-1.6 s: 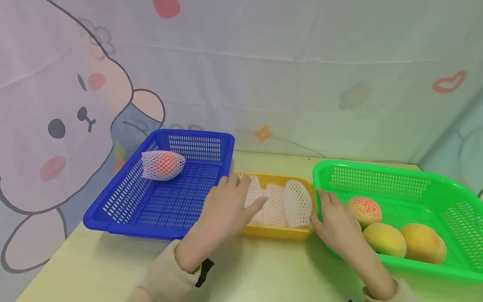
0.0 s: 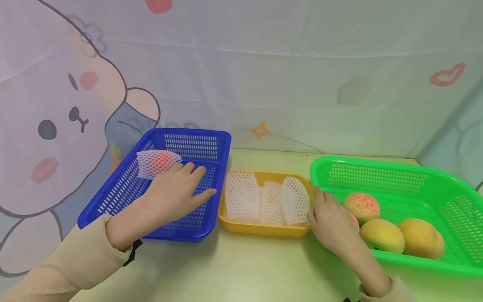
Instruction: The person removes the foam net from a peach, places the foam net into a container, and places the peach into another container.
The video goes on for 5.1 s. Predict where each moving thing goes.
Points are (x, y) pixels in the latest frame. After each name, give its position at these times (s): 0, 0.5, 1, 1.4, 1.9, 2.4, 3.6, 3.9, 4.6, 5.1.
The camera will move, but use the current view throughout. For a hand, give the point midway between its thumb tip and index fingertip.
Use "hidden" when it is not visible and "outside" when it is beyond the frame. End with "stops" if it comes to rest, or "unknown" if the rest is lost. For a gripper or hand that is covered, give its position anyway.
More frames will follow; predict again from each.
pink and cream peach: (163, 164) (163, 164) (163, 164) (163, 164) (163, 164) (167, 163) (167, 163) (168, 163) (169, 160) (176, 156)
white foam net sleeve: (158, 164) (158, 164) (158, 164) (158, 164) (158, 164) (168, 164) (168, 164) (168, 164) (170, 162) (176, 158)
left hand: (209, 181) (200, 167) (195, 161) (195, 158) (187, 160) (176, 160) (172, 160) (173, 160) (174, 157) (178, 153)

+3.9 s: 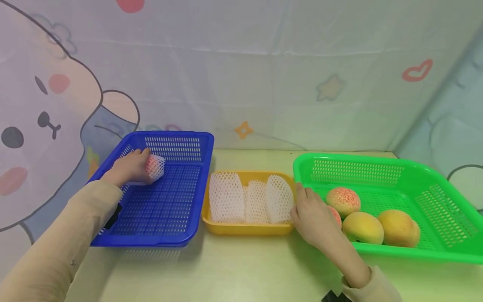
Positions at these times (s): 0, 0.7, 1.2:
pink and cream peach: (149, 167) (150, 164) (156, 159)

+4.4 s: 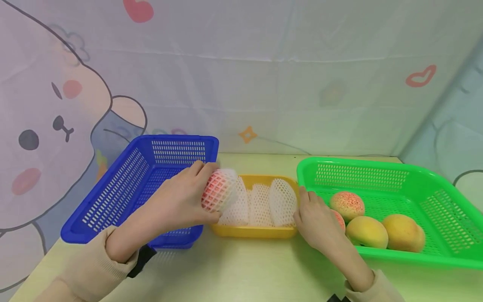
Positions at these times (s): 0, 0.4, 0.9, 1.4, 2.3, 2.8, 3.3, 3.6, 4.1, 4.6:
pink and cream peach: (217, 191) (225, 200) (230, 206) (234, 206) (247, 215) (247, 215) (248, 217) (252, 218) (256, 220) (257, 221)
white foam net sleeve: (219, 191) (226, 200) (232, 206) (235, 206) (249, 215) (249, 215) (250, 218) (253, 221) (256, 222) (257, 223)
left hand: (219, 188) (227, 197) (232, 203) (235, 203) (247, 210) (248, 211) (249, 212) (252, 213) (256, 215) (257, 216)
right hand: (296, 194) (296, 195) (296, 195) (294, 194) (268, 208) (267, 208) (262, 213) (259, 217) (258, 223) (262, 226)

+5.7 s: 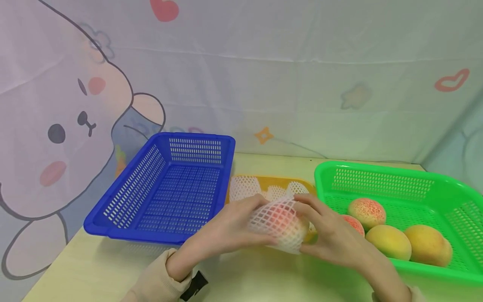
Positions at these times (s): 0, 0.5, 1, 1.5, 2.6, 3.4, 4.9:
pink and cream peach: (288, 222) (294, 220) (305, 212) (318, 203) (345, 200) (383, 198) (421, 206)
white foam net sleeve: (276, 224) (275, 221) (272, 217) (267, 206) (269, 189) (270, 185) (270, 195)
left hand: (270, 221) (266, 217) (259, 213) (252, 199) (255, 190) (272, 185) (285, 204)
right hand: (289, 222) (293, 218) (298, 208) (313, 199) (333, 199) (371, 197) (404, 202)

